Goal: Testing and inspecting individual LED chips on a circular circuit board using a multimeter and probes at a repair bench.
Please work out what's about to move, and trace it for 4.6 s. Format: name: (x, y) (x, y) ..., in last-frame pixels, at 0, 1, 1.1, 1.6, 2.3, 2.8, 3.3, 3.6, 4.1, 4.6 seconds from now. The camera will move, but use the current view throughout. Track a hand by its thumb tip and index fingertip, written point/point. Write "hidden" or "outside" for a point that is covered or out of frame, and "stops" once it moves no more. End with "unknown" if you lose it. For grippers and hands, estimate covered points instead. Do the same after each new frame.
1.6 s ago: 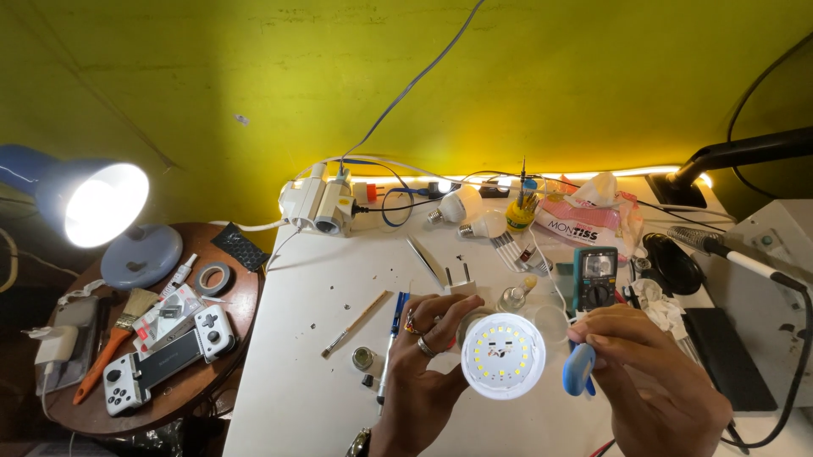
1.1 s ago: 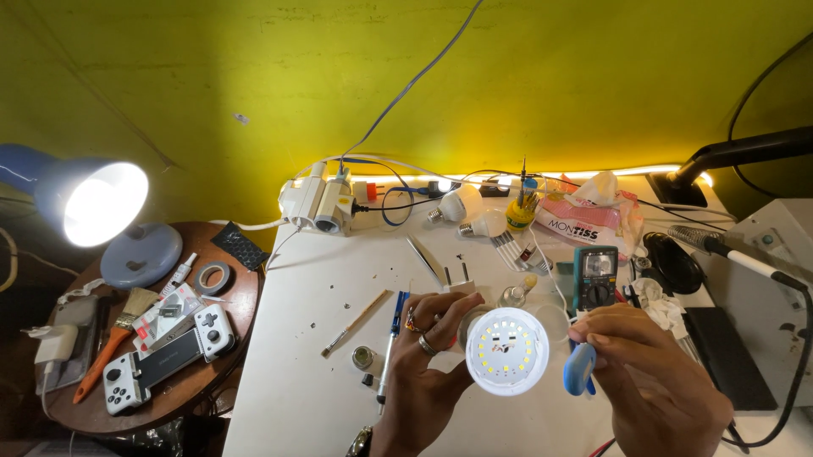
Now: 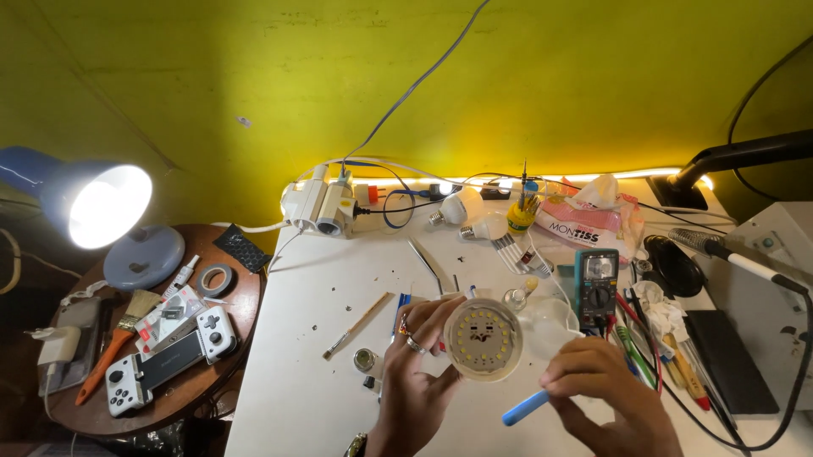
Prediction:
opened white LED bulb with circular circuit board: (483, 339) (464, 381) (470, 386) (480, 374) (471, 382) (481, 386) (504, 385) (537, 377) (489, 355) (456, 350)
blue flexible USB light with white adapter: (527, 406) (511, 398) stops
green and white utility knife: hidden (605, 371) (605, 371) (605, 371) (605, 371) (605, 371) (605, 371) (605, 363) (577, 354) (479, 337)
left hand: (475, 349)/(463, 301) (455, 392)/(440, 348) (455, 394)/(443, 348) (487, 395)/(474, 347) (500, 400)/(483, 354) (512, 411)/(490, 361) (538, 415)/(517, 356) (570, 407)/(556, 350) (519, 381)/(487, 328) (458, 360)/(462, 323)
right hand: (547, 395)/(547, 393) (450, 435)/(475, 358) (450, 423)/(471, 364) (471, 408)/(482, 349) (576, 379)/(574, 355) (644, 370)/(638, 355) (599, 387)/(601, 370) (596, 368)/(603, 367) (568, 356)/(555, 340) (481, 342)/(479, 355)

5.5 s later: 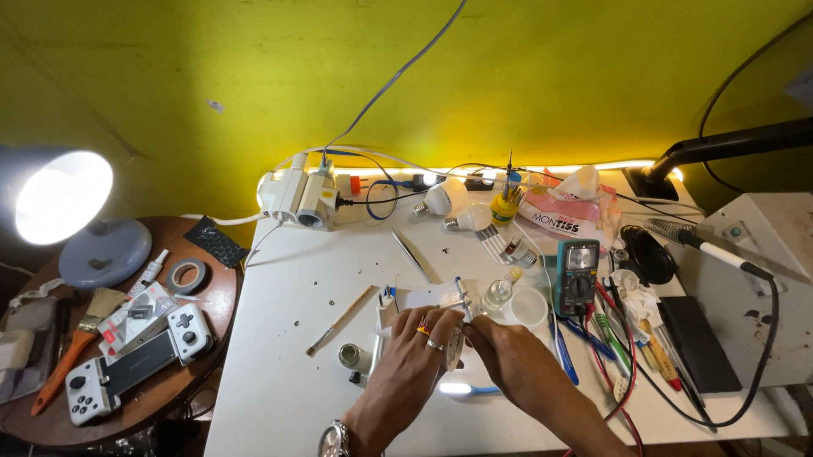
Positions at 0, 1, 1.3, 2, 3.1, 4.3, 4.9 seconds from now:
green and white utility knife: hidden hidden hidden hidden hidden (611, 321) (593, 355)
left hand: (450, 351)/(463, 318) (458, 357)/(455, 323) (442, 361)/(450, 320) (442, 358)/(452, 319) (444, 352)/(456, 320) (488, 371)/(472, 326) (488, 361)/(468, 325)
right hand: (465, 331)/(474, 345) (462, 338)/(470, 360) (453, 337)/(467, 355) (463, 335)/(471, 355) (460, 331)/(477, 354) (607, 315)/(613, 309) (600, 321)/(606, 310)

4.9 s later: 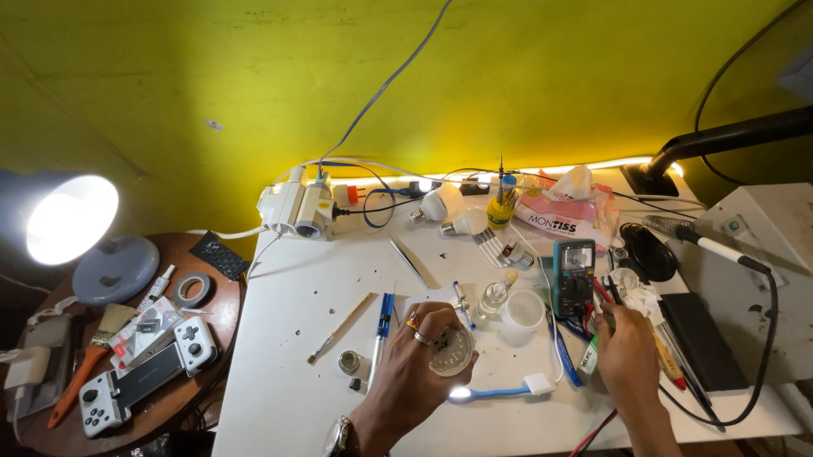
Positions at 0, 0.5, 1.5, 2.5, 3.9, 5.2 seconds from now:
opened white LED bulb with circular circuit board: (450, 350) (455, 344) (460, 335) (484, 328) (465, 346) (268, 375)
left hand: (478, 361)/(456, 327) (477, 352)/(452, 333) (463, 334)/(465, 332) (456, 360)/(455, 343) (459, 335)/(443, 346) (277, 403)/(247, 351)
right hand: (598, 320)/(605, 308) (465, 379)/(470, 326) (469, 354)/(476, 316) (480, 349)/(497, 312) (470, 370)/(467, 331) (295, 347)/(282, 340)

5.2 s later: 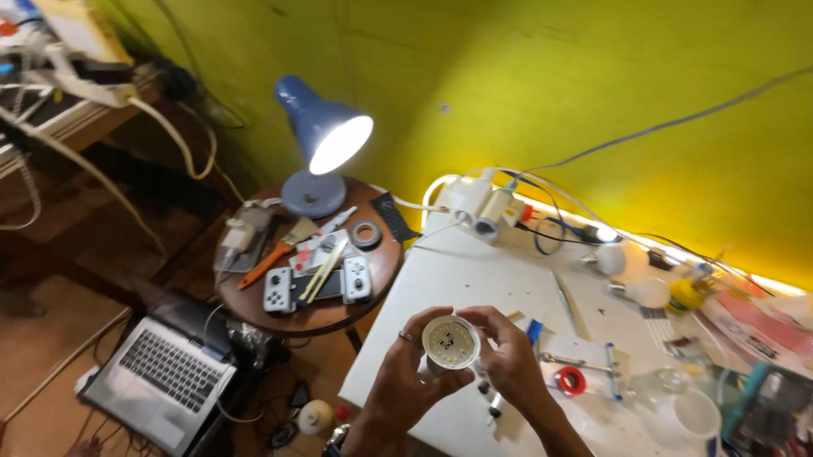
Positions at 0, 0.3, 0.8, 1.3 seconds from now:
opened white LED bulb with circular circuit board: (450, 341) (325, 335) (299, 336) (460, 323)
pale yellow tweezers: (324, 269) (324, 269) (329, 261) (519, 294)
left hand: (472, 373)/(450, 314) (345, 360)/(328, 306) (316, 361)/(308, 303) (470, 350)/(455, 283)
right hand: (470, 329)/(457, 317) (325, 300)/(309, 273) (318, 279)/(323, 276) (527, 309)/(502, 285)

